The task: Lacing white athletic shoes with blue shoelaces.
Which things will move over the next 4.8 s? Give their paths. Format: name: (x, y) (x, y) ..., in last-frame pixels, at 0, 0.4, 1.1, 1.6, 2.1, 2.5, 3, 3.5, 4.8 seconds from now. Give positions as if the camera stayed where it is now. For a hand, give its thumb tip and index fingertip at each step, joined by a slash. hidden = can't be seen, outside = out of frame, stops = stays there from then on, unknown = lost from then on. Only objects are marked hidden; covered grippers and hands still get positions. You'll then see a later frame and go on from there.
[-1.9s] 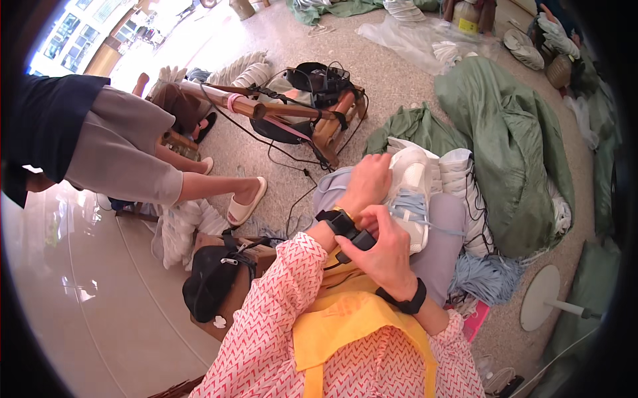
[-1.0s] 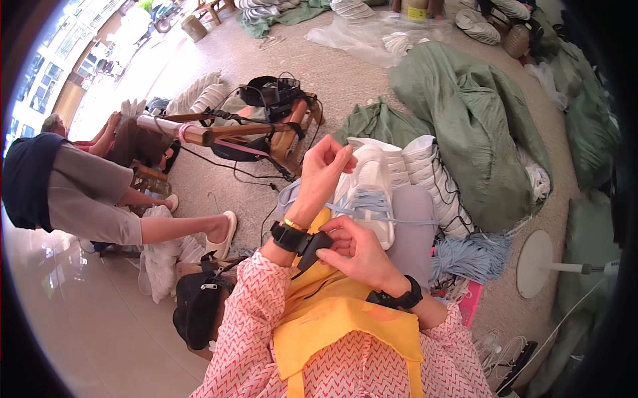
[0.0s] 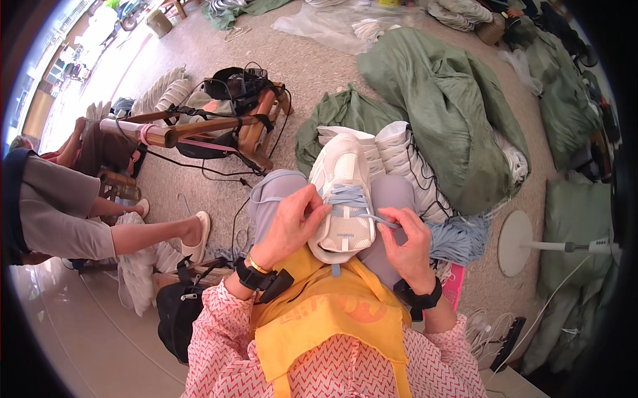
left hand: (327, 208)/(314, 207) (327, 211)/(316, 204) (313, 218)/(309, 213) (270, 205)/(268, 200) (195, 168)/(190, 166) (175, 151)/(169, 151) (146, 147)/(141, 146) (139, 159)/(135, 158) (302, 238)/(297, 237)
right hand: (382, 226)/(383, 211) (383, 220)/(381, 211) (391, 224)/(388, 212) (429, 212)/(427, 203) (470, 210)/(467, 202) (476, 207)/(472, 198) (494, 208)/(490, 201) (500, 209)/(497, 203) (385, 229)/(379, 227)

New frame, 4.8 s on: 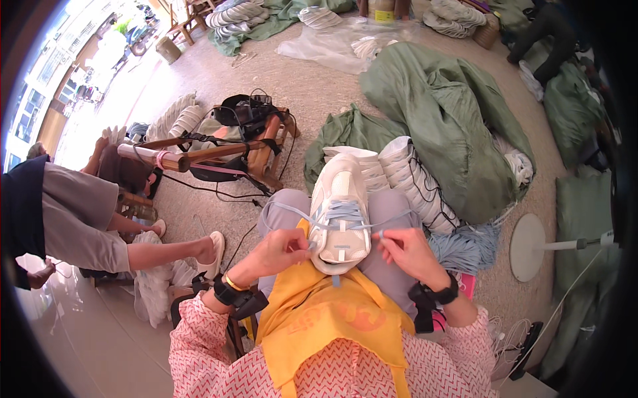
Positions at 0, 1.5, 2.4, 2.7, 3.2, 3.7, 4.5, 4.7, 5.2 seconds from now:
left hand: (304, 252)/(300, 252) (292, 200)/(290, 203) (322, 221)/(316, 222) (324, 223)/(316, 222) (323, 223)/(315, 221) (324, 222)/(318, 220) (325, 221)/(316, 220) (325, 221)/(319, 221) (332, 237)/(319, 225)
right hand: (384, 241)/(378, 240) (365, 227)/(369, 222) (374, 224)/(376, 221) (375, 224)/(378, 220) (377, 223)/(380, 219) (378, 222)/(380, 218) (376, 235)/(375, 225) (374, 235)/(376, 226) (371, 230)/(368, 226)

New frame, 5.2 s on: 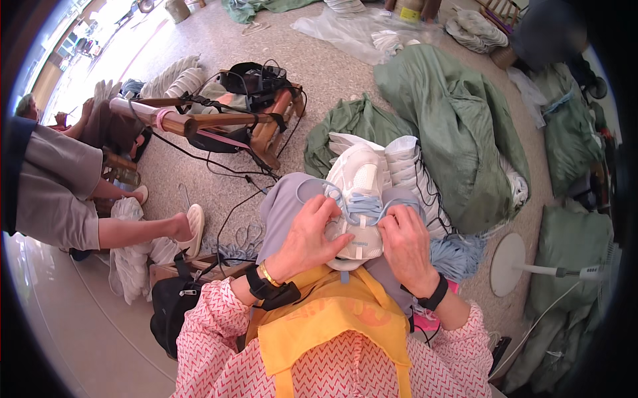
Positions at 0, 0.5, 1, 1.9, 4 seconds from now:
left hand: (345, 230)/(334, 217) (338, 228)/(334, 216) (337, 223)/(334, 213) (298, 222)/(288, 232) (342, 230)/(337, 218)
right hand: (385, 229)/(385, 224) (351, 229)/(352, 223) (392, 261)/(397, 263) (465, 240)/(464, 250) (425, 263)/(424, 263)

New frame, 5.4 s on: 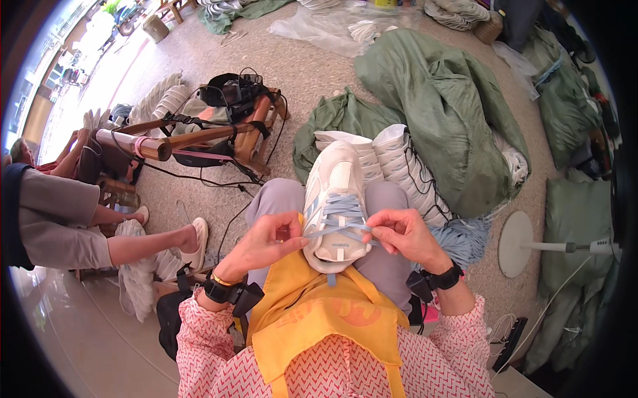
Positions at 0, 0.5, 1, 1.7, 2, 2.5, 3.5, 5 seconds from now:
left hand: (307, 242)/(294, 242) (287, 251)/(271, 247) (258, 252)/(247, 241) (294, 238)/(288, 234) (269, 232)/(264, 226) (211, 206)/(205, 204) (166, 200)/(159, 200) (303, 224)/(295, 223)
right hand: (373, 233)/(366, 232) (376, 226)/(376, 213) (375, 242)/(375, 227) (383, 245)/(384, 234) (411, 238)/(409, 230) (458, 229)/(457, 222) (484, 216)/(482, 212) (373, 224)/(372, 221)

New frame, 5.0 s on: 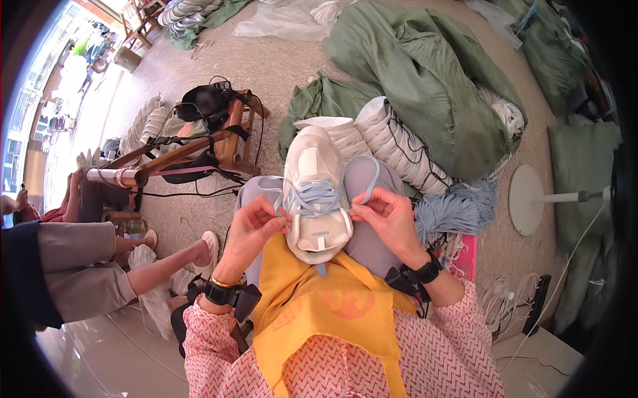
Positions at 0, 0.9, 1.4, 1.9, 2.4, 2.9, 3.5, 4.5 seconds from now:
left hand: (284, 219)/(275, 219) (284, 213)/(275, 214) (292, 211)/(279, 210) (293, 218)/(285, 218) (295, 214)/(279, 215) (296, 216)/(290, 216) (305, 228)/(293, 221) (296, 223)/(287, 219)
right hand: (356, 206)/(354, 203) (354, 211)/(352, 205) (358, 208)/(357, 202) (359, 208)/(358, 201) (359, 207)/(361, 197) (353, 221)/(353, 207) (353, 223)/(348, 215) (338, 236)/(341, 232)

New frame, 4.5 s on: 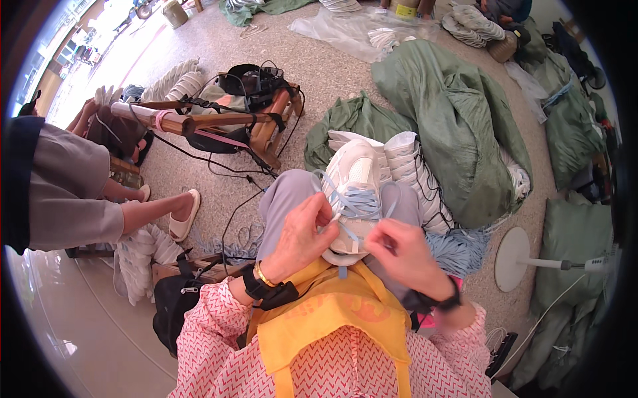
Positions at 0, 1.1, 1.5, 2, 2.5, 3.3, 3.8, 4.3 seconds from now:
left hand: (333, 222)/(326, 216) (344, 233)/(338, 229) (313, 223)/(300, 220) (325, 221)/(321, 209) (329, 235)/(321, 221) (297, 221)/(297, 221) (282, 219)/(285, 215) (310, 226)/(312, 219)
right hand: (373, 243)/(377, 240) (422, 243)/(420, 249) (426, 247)/(429, 239) (393, 228)/(395, 215) (387, 253)/(397, 237) (402, 239)/(401, 234) (410, 243)/(412, 231) (419, 239)/(418, 232)

